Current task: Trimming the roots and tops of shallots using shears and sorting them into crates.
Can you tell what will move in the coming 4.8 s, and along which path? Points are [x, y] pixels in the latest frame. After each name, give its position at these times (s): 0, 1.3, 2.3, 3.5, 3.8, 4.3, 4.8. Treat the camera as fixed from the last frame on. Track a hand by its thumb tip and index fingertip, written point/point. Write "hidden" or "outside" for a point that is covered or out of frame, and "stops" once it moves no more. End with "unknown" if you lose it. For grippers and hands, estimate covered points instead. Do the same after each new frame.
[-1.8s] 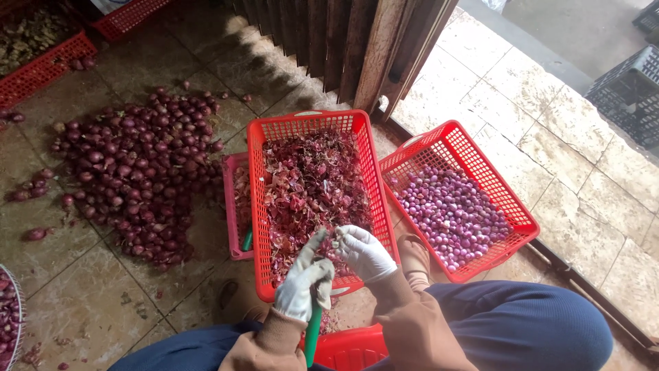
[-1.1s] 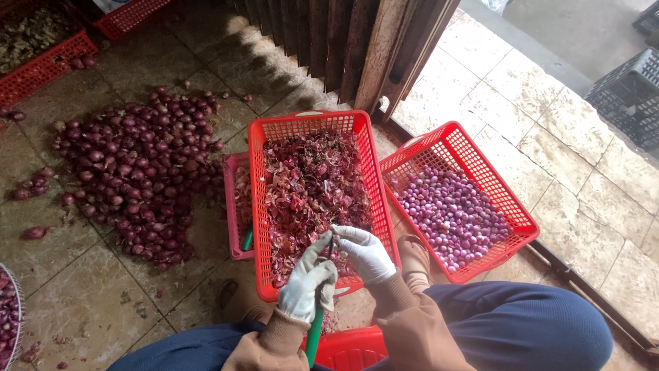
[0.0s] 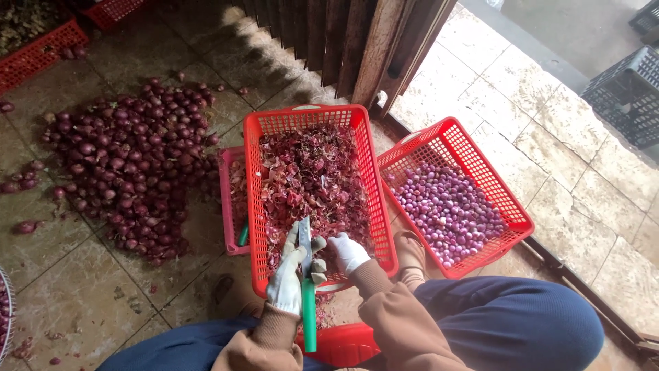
green-handled knife: [308, 283] [249, 320] [273, 317] [306, 297] [304, 305] [304, 299] [307, 299]
small shallot: hidden [246, 267] [276, 261] [325, 245] [323, 251] [323, 250] [328, 241]
left hand: [305, 248]/[302, 223] [259, 294]/[244, 260] [280, 285]/[269, 255] [321, 274]/[319, 237] [318, 271]/[322, 243] [320, 270]/[323, 241] [324, 277]/[319, 236]
right hand: [329, 242]/[333, 248] [291, 297]/[280, 275] [295, 275]/[297, 266] [327, 246]/[328, 241] [324, 250]/[325, 248] [323, 248]/[318, 239] [329, 244]/[325, 232]

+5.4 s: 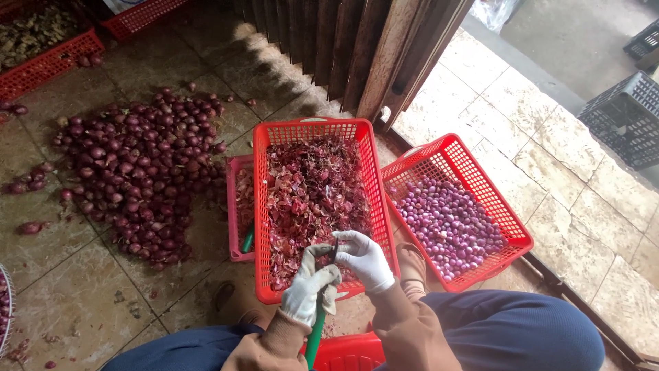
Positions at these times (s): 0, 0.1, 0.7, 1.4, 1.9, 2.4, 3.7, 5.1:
green-handled knife: [321, 303] [321, 303] [321, 302] [321, 288] [318, 296] [322, 297] [321, 298] [314, 295]
small shallot: [337, 246] [336, 245] [335, 247] [338, 254] [333, 253] [340, 254] [337, 253] [356, 227]
left hand: [335, 268]/[332, 251] [334, 266]/[332, 249] [335, 272]/[327, 232] [341, 274]/[337, 241] [333, 266]/[330, 236] [340, 275]/[336, 238] [336, 271]/[333, 236] [322, 260]/[314, 229]
right hand: [335, 255]/[335, 236] [333, 253]/[336, 234] [337, 257]/[333, 228] [340, 250]/[334, 242] [340, 249]/[334, 240] [343, 247]/[338, 241] [340, 247]/[335, 240] [365, 234]/[366, 219]

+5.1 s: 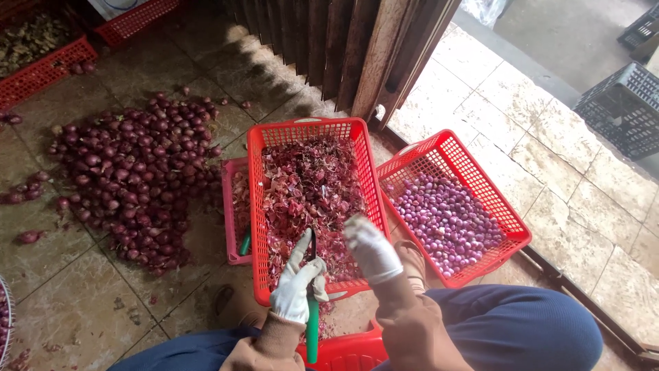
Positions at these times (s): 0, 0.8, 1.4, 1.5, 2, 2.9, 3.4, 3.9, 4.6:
green-handled knife: [312, 296] [304, 284] [302, 282] [303, 283] [317, 292] [316, 294] [320, 292] [312, 289] [311, 287]
left hand: [319, 261]/[310, 230] [297, 253]/[305, 246] [293, 248]/[302, 244] [291, 248]/[302, 244] [330, 263]/[320, 235] [326, 259]/[334, 243] [335, 269]/[325, 234] [322, 259]/[320, 233] [321, 258]/[315, 233]
right hand: [361, 233]/[362, 218] [331, 260]/[325, 260] [337, 256]/[332, 256] [333, 263]/[329, 260] [335, 244]/[335, 233] [334, 249]/[330, 239] [340, 243]/[338, 239] [338, 247]/[329, 242] [336, 245]/[332, 234]

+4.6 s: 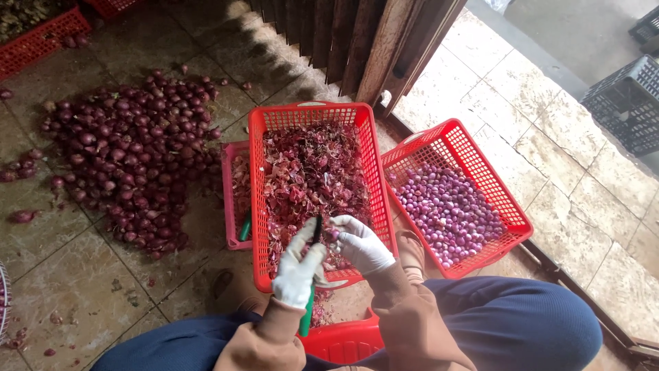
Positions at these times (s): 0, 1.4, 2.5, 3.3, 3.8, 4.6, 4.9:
green-handled knife: [311, 276] [320, 286] [319, 279] [319, 287] [315, 287] [306, 274] [304, 277]
left hand: [322, 248]/[316, 222] [335, 262]/[334, 231] [329, 255]/[328, 226] [329, 257]/[330, 225] [326, 257]/[317, 218] [314, 241]/[302, 220] [306, 244]/[293, 218]
right hand: [338, 234]/[334, 223] [337, 240]/[332, 226] [339, 235]/[333, 223] [341, 235]/[334, 221] [342, 233]/[336, 219] [341, 235]/[337, 225] [319, 266]/[313, 265]

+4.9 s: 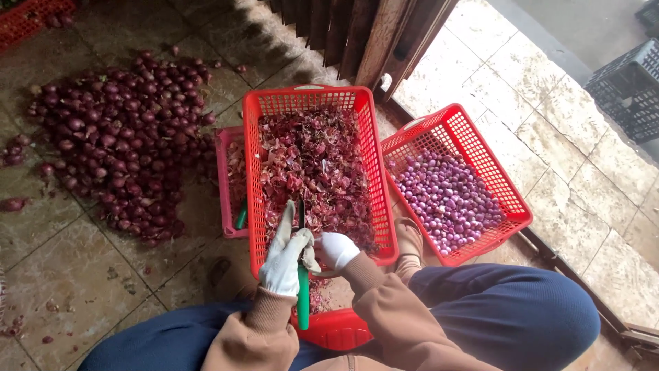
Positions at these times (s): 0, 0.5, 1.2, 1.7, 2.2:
green-handled knife: [303, 265] [305, 265] [314, 270] [317, 267] [318, 267]
left hand: [304, 233]/[291, 206] [307, 231]/[296, 207] [325, 242]/[318, 211] [331, 240]/[326, 216] [333, 240]/[332, 219]
right hand: [318, 254]/[311, 253] [304, 253]/[307, 249] [328, 218]/[323, 208] [326, 227]/[337, 219] [327, 216]/[321, 208]

